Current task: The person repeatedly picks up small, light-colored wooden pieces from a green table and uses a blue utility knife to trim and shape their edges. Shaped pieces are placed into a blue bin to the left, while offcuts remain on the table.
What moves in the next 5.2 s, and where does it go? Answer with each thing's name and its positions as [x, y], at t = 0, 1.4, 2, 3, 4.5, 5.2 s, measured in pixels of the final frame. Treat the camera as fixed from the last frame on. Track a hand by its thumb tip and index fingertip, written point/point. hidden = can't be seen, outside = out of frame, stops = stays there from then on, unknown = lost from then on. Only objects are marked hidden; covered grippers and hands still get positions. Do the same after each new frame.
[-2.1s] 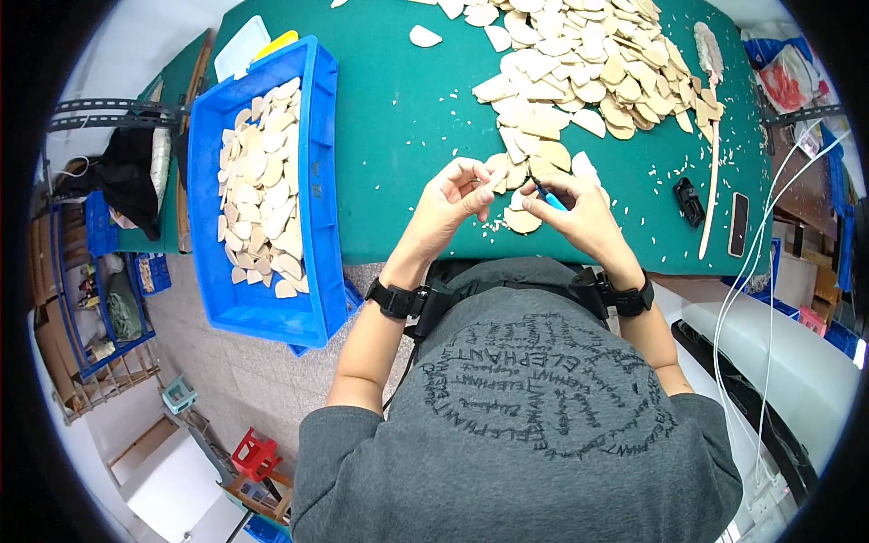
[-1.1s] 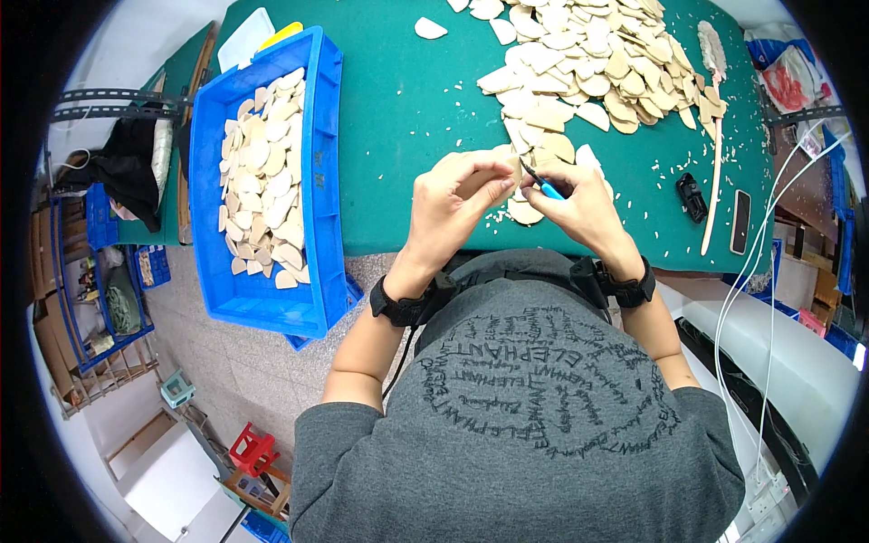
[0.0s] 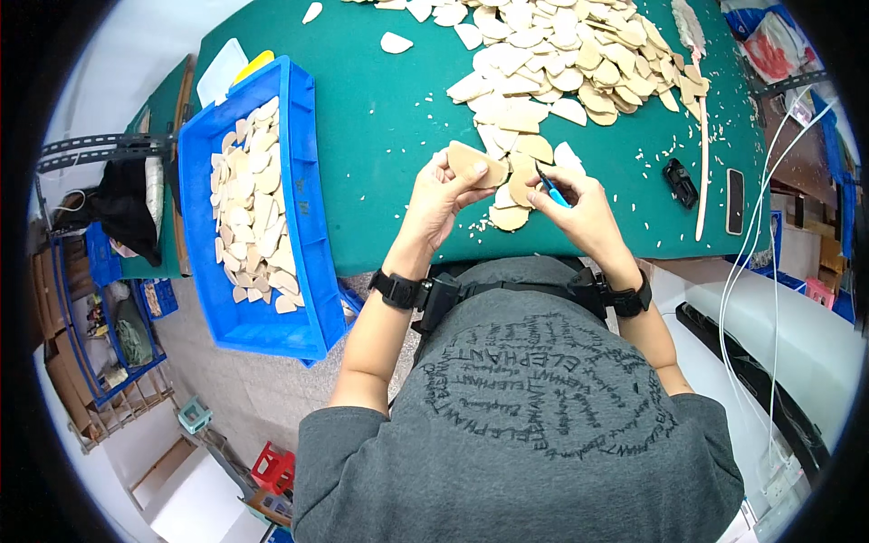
blue-handled cutting tool: [553, 191] [551, 167] [588, 182] [531, 175] [593, 176] [531, 181]
half-round wooden piece: [475, 166] [344, 168] hidden hidden hidden hidden
half-round wooden piece: hidden hidden [524, 174] [472, 163] hidden hidden
half-round wooden piece: hidden hidden hidden hidden [517, 170] [473, 180]
left hand: [484, 163]/[472, 161] [339, 165]/[330, 160] [526, 178]/[518, 171] [475, 169]/[451, 158] [525, 175]/[515, 159] [475, 189]/[472, 158]
right hand: [532, 196]/[534, 185] [523, 170]/[525, 165] [565, 182]/[566, 174] [511, 177]/[511, 163] [571, 180]/[572, 176] [510, 190]/[507, 178]

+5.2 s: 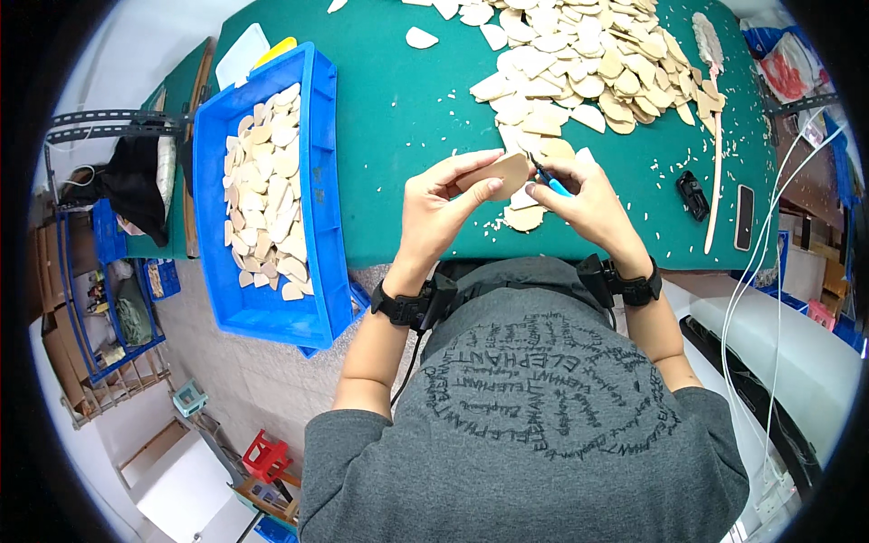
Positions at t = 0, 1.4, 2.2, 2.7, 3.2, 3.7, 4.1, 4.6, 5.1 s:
blue-handled cutting tool: [551, 182] [582, 179] [587, 196] [552, 183] [552, 180] [552, 179] [553, 177] [568, 176] [589, 188]
half-round wooden piece: [496, 176] [317, 156] hidden hidden hidden hidden hidden hidden hidden
half-round wooden piece: hidden [530, 197] [522, 170] [497, 166] [496, 168] [496, 168] [498, 167] [383, 143] hidden
left hand: [498, 186]/[496, 154] [338, 159]/[314, 145] [525, 170]/[515, 157] [499, 164]/[480, 155] [501, 167]/[479, 158] [500, 166]/[479, 156] [504, 167]/[481, 156] [370, 150]/[371, 143] [524, 220]/[514, 205]
right hand: [531, 190]/[528, 177] [557, 182]/[558, 173] [567, 198]/[568, 188] [532, 187]/[531, 172] [532, 184]/[532, 171] [531, 184]/[534, 176] [531, 180]/[535, 176] [541, 180]/[543, 174] [566, 190]/[568, 184]

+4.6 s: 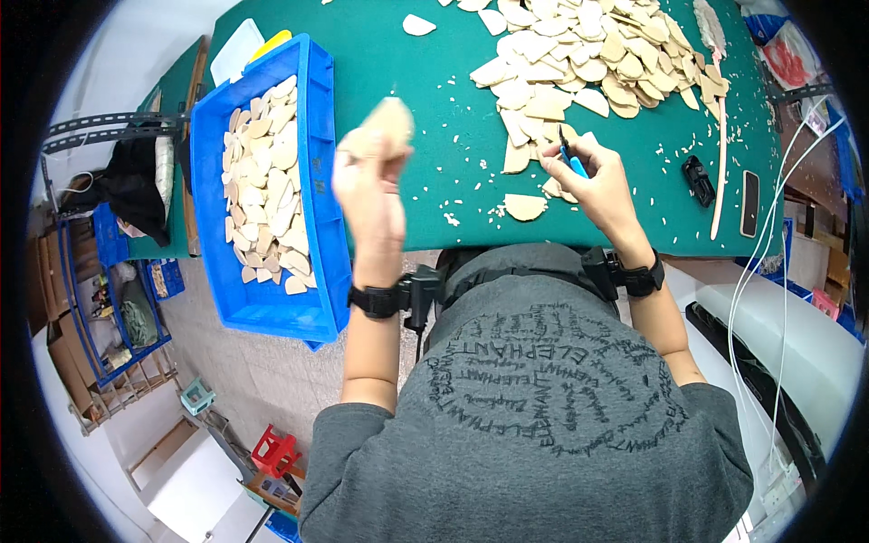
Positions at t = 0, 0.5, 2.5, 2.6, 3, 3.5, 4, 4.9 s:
blue-handled cutting tool: [572, 160] [594, 172] [561, 152] [559, 149] [551, 150] [581, 192] [568, 172] [548, 163]
half-round wooden piece: [525, 206] [529, 206] [492, 169] [492, 169] [409, 157] hidden hidden hidden
half-round wooden piece: [516, 156] [516, 156] [516, 156] [516, 156] [516, 156] [517, 153] [501, 134] [495, 164]
left hand: [367, 140]/[368, 133] [527, 207]/[516, 192] [492, 161]/[491, 151] [492, 162]/[492, 153] [394, 153]/[399, 140] [524, 163]/[499, 153] [496, 143]/[483, 125] [503, 180]/[500, 138]
right hand: [545, 165]/[546, 159] [570, 175]/[572, 169] [532, 159]/[530, 154] [530, 155]/[527, 150] [529, 152]/[528, 148] [564, 197]/[565, 191] [547, 176]/[549, 175] [533, 175]/[532, 166]

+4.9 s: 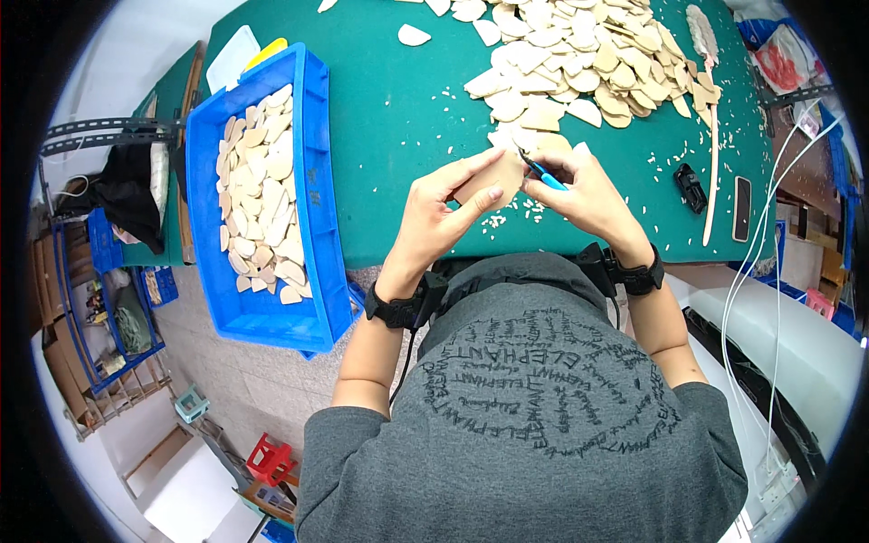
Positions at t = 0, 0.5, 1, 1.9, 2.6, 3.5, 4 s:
blue-handled cutting tool: [543, 175] [546, 177] [545, 179] [541, 193] [571, 183] [550, 175] [537, 181]
half-round wooden piece: [493, 181] [493, 183] [490, 182] [264, 174] hidden hidden hidden
half-round wooden piece: hidden hidden hidden [507, 147] [515, 157] [505, 172] [459, 174]
left hand: [499, 192]/[497, 151] [500, 193]/[502, 150] [499, 195]/[500, 154] [262, 180]/[270, 163] [511, 151]/[514, 144] [505, 170]/[504, 148] [452, 168]/[455, 154]
right hand: [528, 187]/[527, 178] [529, 187]/[530, 176] [530, 191]/[530, 185] [529, 201]/[533, 195] [557, 188]/[557, 180] [538, 183]/[538, 176] [520, 183]/[519, 170]

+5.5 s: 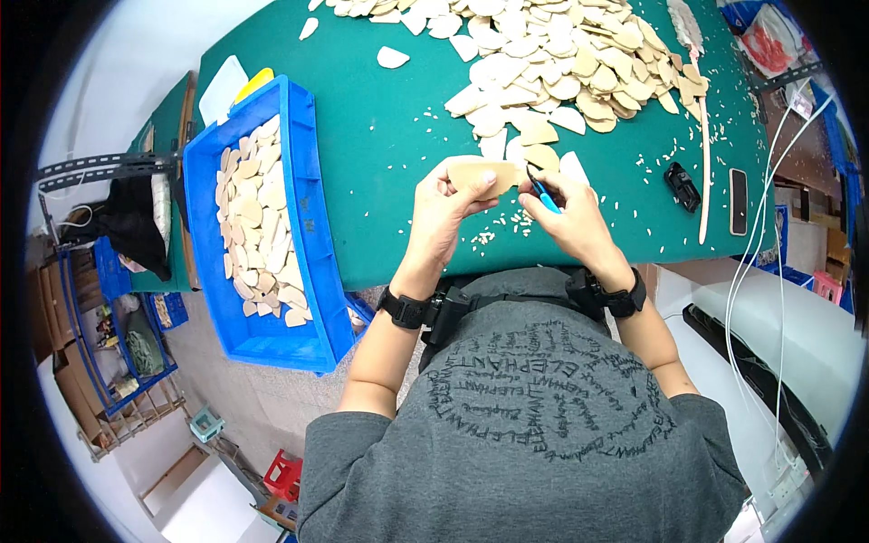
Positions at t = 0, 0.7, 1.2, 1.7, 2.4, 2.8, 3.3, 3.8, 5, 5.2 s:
blue-handled cutting tool: [543, 195] [520, 189] [524, 193] [572, 216] [553, 181] [534, 176] [533, 171] [540, 170] [551, 192] [533, 189]
half-round wooden piece: [483, 178] [466, 186] [371, 176] hidden hidden hidden hidden hidden hidden hidden
half-round wooden piece: hidden hidden hidden [528, 133] [500, 155] [480, 159] [478, 158] [396, 152] hidden hidden
left hand: [493, 176]/[484, 166] [478, 180]/[467, 174] [367, 171]/[361, 161] [534, 136]/[531, 115] [497, 160]/[486, 144] [479, 166]/[464, 148] [479, 165]/[463, 151] [389, 161]/[387, 149] [484, 162]/[475, 150] [472, 167]/[464, 156]
right hand: [526, 200]/[526, 191] [506, 195]/[506, 186] [505, 203]/[508, 190] [554, 220]/[557, 210] [531, 183]/[532, 174] [514, 181]/[514, 171] [515, 175]/[516, 168] [516, 176]/[521, 174] [528, 192]/[528, 181] [511, 192]/[514, 176]

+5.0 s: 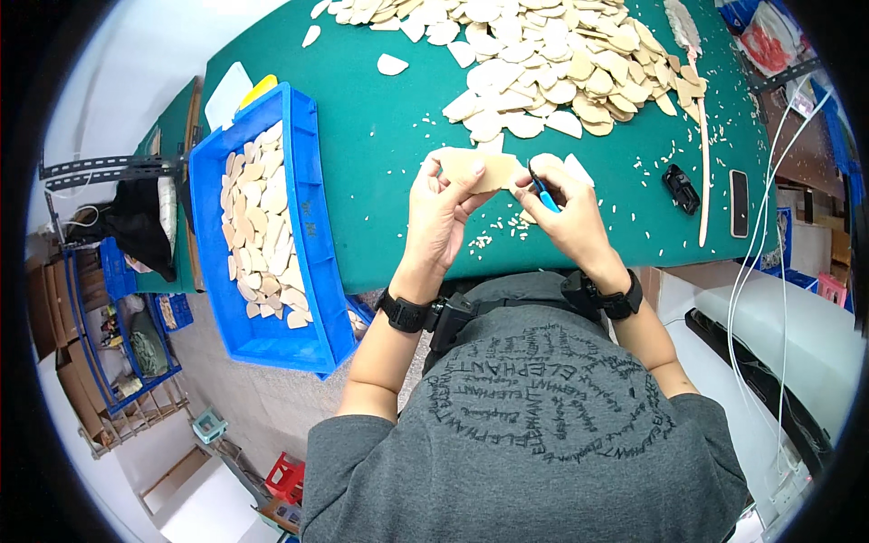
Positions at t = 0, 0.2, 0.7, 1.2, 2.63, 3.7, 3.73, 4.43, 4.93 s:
blue-handled cutting tool: [543, 194] [525, 191] [518, 183] [517, 182] [566, 200] [528, 191] [528, 191] [528, 192] [554, 183]
half-round wooden piece: [479, 170] [466, 173] [463, 172] [460, 172] hidden hidden hidden hidden hidden
half-round wooden piece: hidden hidden hidden hidden [495, 177] [471, 182] [471, 182] [471, 186] hidden
left hand: [476, 165]/[468, 154] [463, 170]/[457, 160] [463, 167]/[450, 165] [463, 168]/[441, 169] [492, 172]/[494, 168] [479, 182]/[461, 176] [479, 182]/[461, 176] [480, 187]/[458, 181] [300, 189]/[308, 178]
right hand: [520, 194]/[521, 184] [503, 194]/[507, 179] [499, 186]/[502, 173] [498, 185]/[500, 177] [546, 201]/[549, 196] [506, 193]/[507, 178] [506, 193]/[508, 178] [509, 194]/[510, 187] [527, 186]/[529, 185]

